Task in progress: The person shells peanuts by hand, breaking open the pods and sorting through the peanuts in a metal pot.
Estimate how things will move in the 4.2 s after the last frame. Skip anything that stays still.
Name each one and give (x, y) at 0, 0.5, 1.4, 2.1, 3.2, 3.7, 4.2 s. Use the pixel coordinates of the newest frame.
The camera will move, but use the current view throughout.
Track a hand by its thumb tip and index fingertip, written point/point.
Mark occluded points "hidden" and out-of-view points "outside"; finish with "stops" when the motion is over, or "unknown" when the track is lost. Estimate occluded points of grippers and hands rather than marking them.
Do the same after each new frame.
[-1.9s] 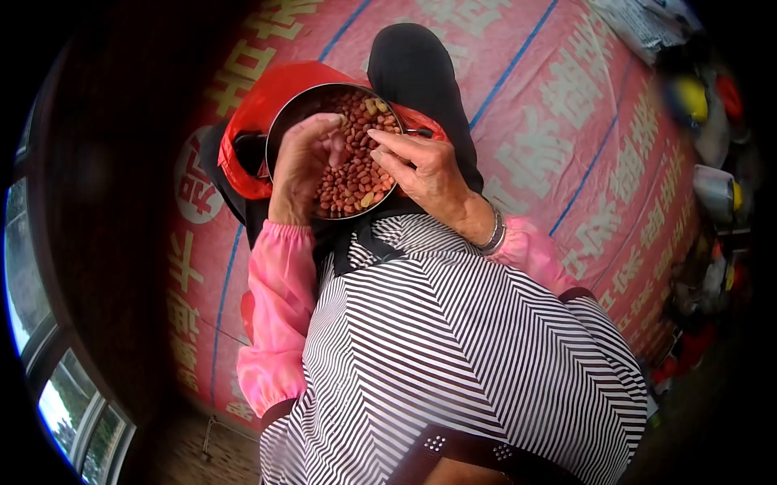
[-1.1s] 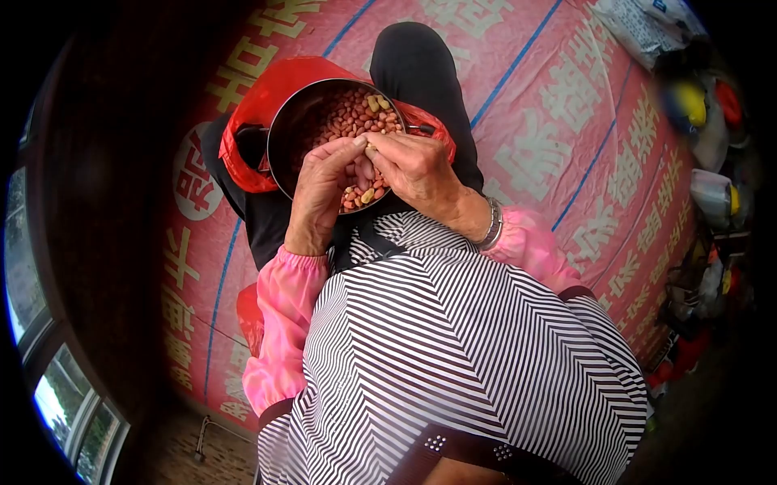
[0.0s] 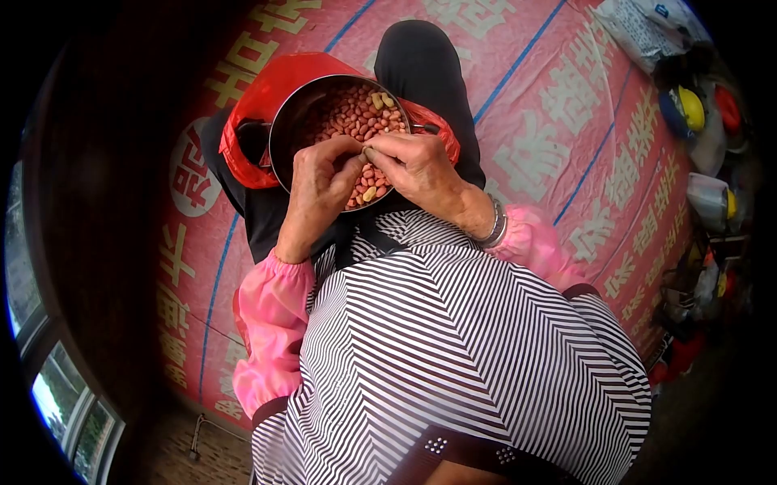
long pale peanut pod: (376, 101) (376, 101) (376, 101) (376, 101) (376, 101) (372, 117) (367, 139)
left hand: (362, 157)/(360, 153) (358, 155)/(367, 161) (359, 164)/(362, 164) (354, 164)/(354, 161) (278, 90)/(271, 97) (384, 107)/(376, 103) (358, 132)/(365, 123)
right hand: (371, 152)/(379, 155) (373, 153)/(368, 161) (373, 157)/(364, 162) (371, 160)/(368, 161) (392, 145)/(388, 127) (414, 125)/(405, 116) (377, 136)/(370, 122)

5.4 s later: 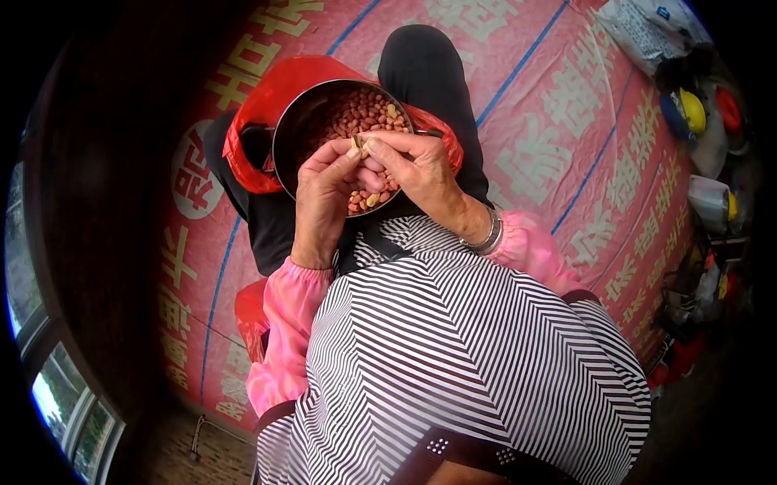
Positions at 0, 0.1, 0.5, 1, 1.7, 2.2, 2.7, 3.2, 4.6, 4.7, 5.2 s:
long pale peanut pod: (359, 144) (356, 142) (341, 145) (303, 110) hidden hidden hidden hidden hidden hidden hidden
tan peanut pod: (391, 112) (391, 112) (391, 112) (391, 112) (387, 127) (385, 138) (373, 141) (378, 142) (373, 157) (373, 159) (367, 154)
left hand: (354, 150)/(367, 147) (349, 147)/(360, 145) (346, 150)/(346, 147) (305, 116)/(304, 109) (398, 119)/(387, 114) (379, 134)/(379, 146) (367, 147)/(373, 138) (377, 154)/(373, 147) (375, 164)/(380, 153) (374, 165)/(380, 156) (365, 159)/(369, 160)
right hand: (373, 142)/(361, 149) (379, 137)/(366, 141) (376, 148)/(374, 135) (374, 149)/(368, 134) (427, 114)/(416, 106) (392, 150)/(388, 128) (382, 147)/(374, 147) (387, 143)/(382, 136) (379, 156)/(372, 155) stops

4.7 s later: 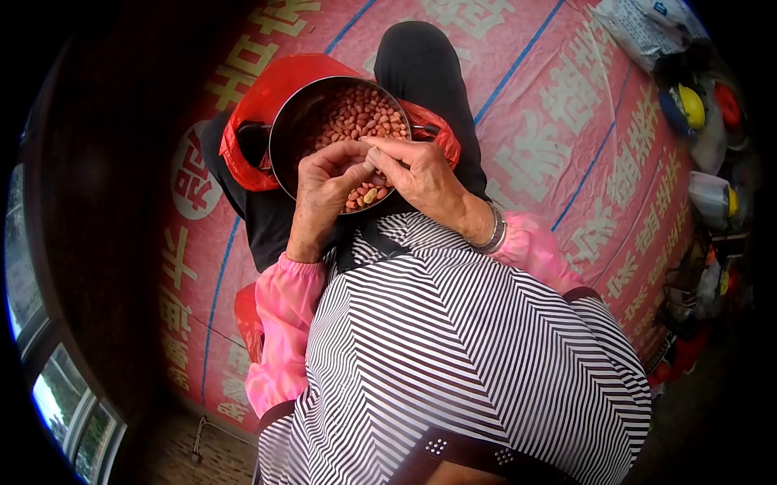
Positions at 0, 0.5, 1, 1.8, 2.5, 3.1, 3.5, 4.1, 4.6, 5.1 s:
tan peanut pod: (369, 154) (363, 149) (335, 143) (339, 117) hidden hidden hidden hidden hidden hidden
pale yellow peanut pod: (370, 195) (370, 195) (370, 195) (370, 195) (370, 195) (360, 175) (353, 158) stops
left hand: (371, 160)/(377, 152) (362, 155)/(366, 156) (336, 150)/(337, 149) (335, 119)/(344, 119) (328, 128)/(324, 120) (356, 165)/(359, 167) (351, 166)/(355, 156) (361, 170)/(364, 162) stops
right hand: (376, 153)/(371, 154) (374, 150)/(366, 155) (376, 144)/(368, 127) (351, 133)/(343, 116) (402, 119)/(393, 111) (389, 147)/(382, 134) (369, 163)/(360, 148) (365, 161)/(370, 165) (363, 158)/(359, 160) (362, 163)/(356, 159)

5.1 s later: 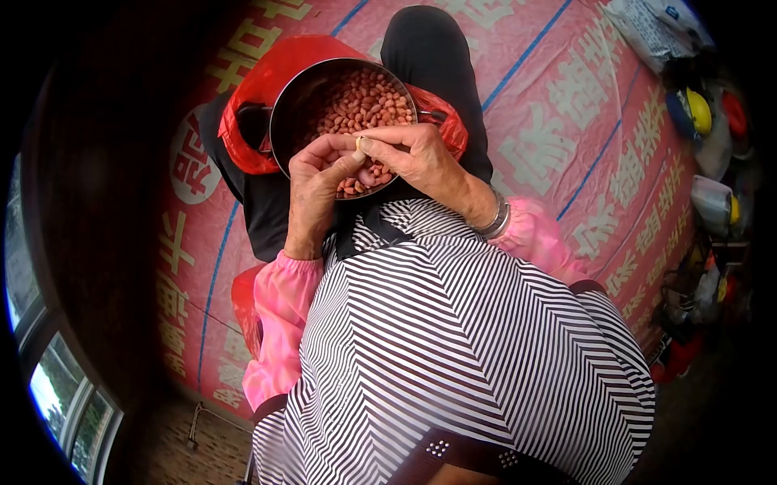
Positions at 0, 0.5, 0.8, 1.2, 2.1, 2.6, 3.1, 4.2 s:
left hand: (361, 152)/(364, 146) (359, 150)/(362, 146) (360, 146)/(364, 140) (351, 142)/(359, 138) (349, 145)/(355, 142) (342, 145)/(352, 139) (351, 148)/(353, 139) (338, 148)/(344, 143)

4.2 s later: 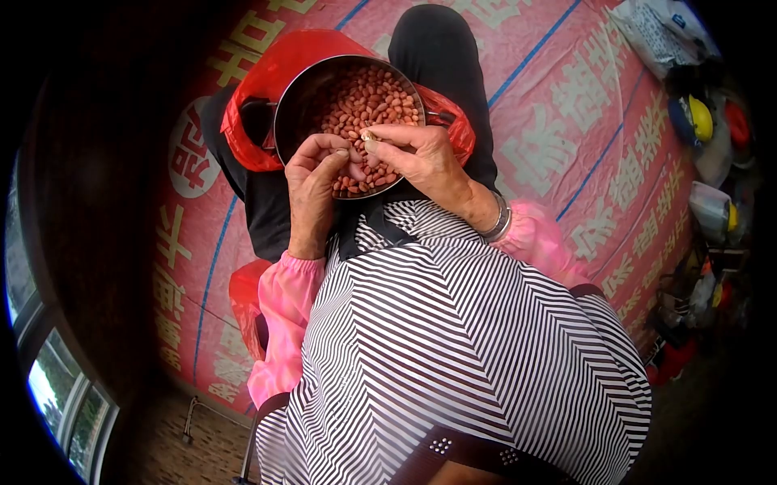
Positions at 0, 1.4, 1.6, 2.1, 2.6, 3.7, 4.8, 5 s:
pale yellow peanut pod: (368, 136) (360, 149) (359, 147) (347, 134) (346, 137) (279, 34) (329, 150) (336, 153)
left hand: (344, 149)/(351, 144) (360, 154)/(365, 151) (357, 153)/(364, 147) (345, 140)/(347, 133) (339, 143)/(351, 137) (277, 38)/(284, 31) (326, 149)/(342, 160) (333, 151)/(351, 161)
right hand: (374, 145)/(363, 138) (370, 141)/(356, 145) (370, 139)/(357, 143) (370, 143)/(359, 142) (375, 131)/(369, 128) (379, 91)/(367, 84) (340, 163)/(329, 145) (346, 165)/(335, 151)

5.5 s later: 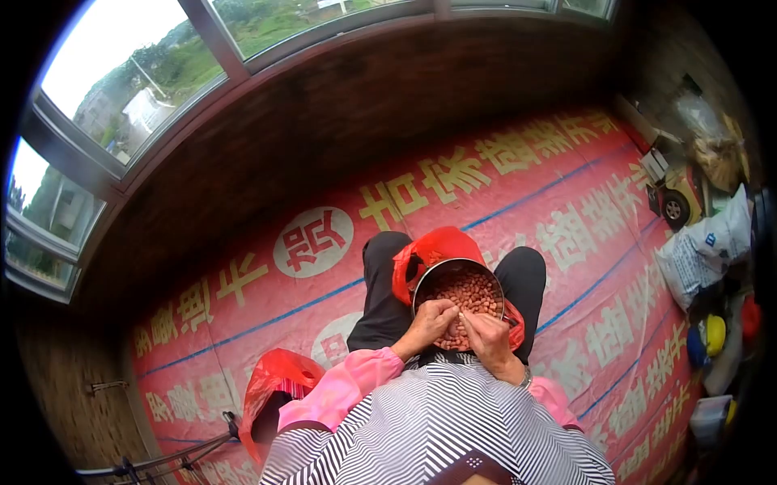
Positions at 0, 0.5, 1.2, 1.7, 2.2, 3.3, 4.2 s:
left hand: (457, 307)/(458, 318) (459, 313)/(459, 323) (464, 314)/(463, 327) (461, 315)/(465, 320) (464, 317)/(467, 312) (454, 316)/(462, 308) (457, 303)/(464, 298)

